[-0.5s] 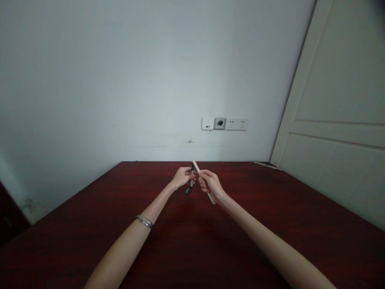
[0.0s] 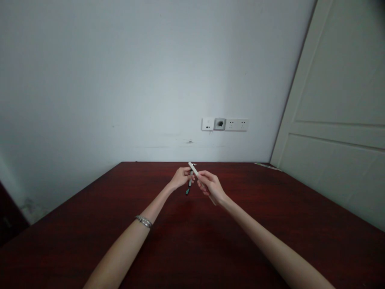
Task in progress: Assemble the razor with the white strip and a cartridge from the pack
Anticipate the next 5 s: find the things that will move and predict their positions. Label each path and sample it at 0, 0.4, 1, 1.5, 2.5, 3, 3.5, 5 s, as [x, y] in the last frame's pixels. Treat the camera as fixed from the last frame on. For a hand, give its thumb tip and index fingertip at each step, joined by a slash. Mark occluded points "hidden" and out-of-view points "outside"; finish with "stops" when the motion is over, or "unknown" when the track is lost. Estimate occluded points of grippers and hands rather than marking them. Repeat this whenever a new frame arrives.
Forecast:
white strip-like toothbrush: [202, 183] [207, 175] [204, 178] [203, 180] [206, 160] [205, 163] [210, 162] [209, 198]
left hand: [195, 178]/[196, 175] [189, 173]/[195, 171] [188, 172]/[195, 172] [187, 172]/[194, 171] [195, 176]/[195, 176] [195, 177]/[194, 178] [193, 176]/[192, 176] [193, 173]/[192, 171]
right hand: [199, 174]/[198, 176] [208, 173]/[208, 178] [205, 177]/[203, 179] [203, 178]/[201, 181] [204, 159]/[204, 164] [204, 162]/[207, 169] [209, 162]/[209, 167] [206, 191]/[204, 189]

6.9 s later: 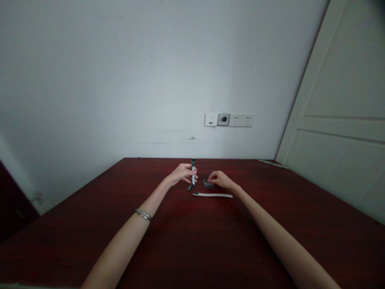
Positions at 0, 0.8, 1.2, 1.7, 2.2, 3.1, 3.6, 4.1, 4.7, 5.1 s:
green and black razor cartridge: [207, 181] [202, 170] [201, 172] [200, 168] [201, 168] [198, 166] [201, 163] [200, 167] stops
right hand: [209, 181]/[209, 182] [204, 170]/[203, 171] [201, 171]/[201, 172] [203, 173]/[200, 165] [201, 171]/[199, 167] [205, 169]/[199, 168] [206, 163]/[204, 164] [204, 165]/[202, 166] stops

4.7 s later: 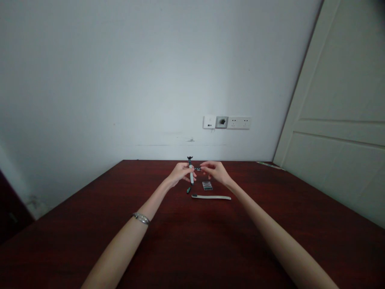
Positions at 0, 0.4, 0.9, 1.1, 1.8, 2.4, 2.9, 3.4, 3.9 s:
gray and black razor handle: [191, 171] [191, 172] [189, 170] [189, 173] [193, 178] [196, 180] stops
left hand: [196, 169]/[195, 170] [195, 169]/[194, 170] [194, 169]/[192, 168] [195, 173]/[191, 171] [199, 180]/[191, 180] [200, 180]/[193, 182] stops

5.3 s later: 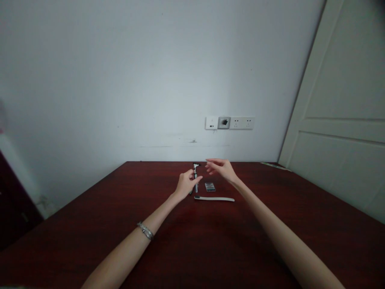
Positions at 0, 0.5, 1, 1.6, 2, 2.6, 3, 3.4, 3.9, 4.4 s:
gray and black razor handle: [196, 179] [196, 174] [201, 180] [200, 184] [199, 184] stops
green and black razor cartridge: hidden [192, 191] [192, 191] [192, 191] [193, 190] [197, 179] [199, 178] [200, 178] [203, 170] [200, 171]
green and black razor cartridge: [197, 165] [193, 160] [199, 169] [199, 177] [197, 178] hidden hidden hidden hidden hidden
left hand: [201, 177]/[198, 178] [200, 169]/[200, 173] [196, 181]/[195, 180] [191, 196]/[195, 189] [192, 196]/[195, 189] [198, 184]/[199, 177] [200, 184]/[202, 176] [200, 183]/[202, 175] [199, 176]/[199, 174] [198, 174]/[199, 176]
right hand: [208, 165]/[205, 163] [197, 180]/[200, 186] [201, 185]/[204, 189] [200, 189]/[202, 188] [199, 190]/[203, 192] [202, 177]/[203, 180] [201, 178]/[201, 180] [200, 177]/[200, 180] [203, 171]/[202, 173] [202, 171]/[201, 172]

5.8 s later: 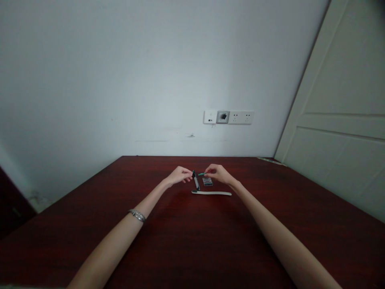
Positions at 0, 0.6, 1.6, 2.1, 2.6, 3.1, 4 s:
gray and black razor handle: [197, 182] [197, 182] [197, 182] [197, 181] [200, 176] [252, 180] [260, 184]
green and black razor cartridge: [194, 174] [194, 174] [194, 174] [193, 172] [196, 167] [245, 170] [251, 174]
left hand: [194, 175]/[194, 176] [192, 179]/[193, 178] [189, 173]/[190, 173] [187, 170]/[188, 170] [186, 170]/[187, 171] [193, 184]/[193, 182] [195, 177]/[196, 177]
right hand: [205, 176]/[205, 175] [210, 180]/[210, 180] [207, 176]/[207, 177] [196, 180]/[197, 178] [200, 176]/[201, 174] [249, 178]/[250, 178] [231, 189]/[228, 187]

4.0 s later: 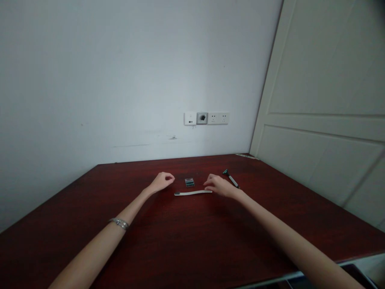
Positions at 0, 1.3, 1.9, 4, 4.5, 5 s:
white strip-like toothbrush: [194, 193] [242, 174] [247, 182] [243, 183] stops
clear cartridge pack: [189, 182] [189, 182] [190, 182] hidden hidden [245, 179]
left hand: [174, 180]/[175, 181] [181, 180]/[181, 178] [188, 186]/[188, 178] [183, 182]/[184, 176] [173, 183]/[174, 179] [160, 184]/[161, 181]
right hand: [207, 188]/[205, 186] [249, 177]/[247, 177] [250, 184]/[249, 184] unknown

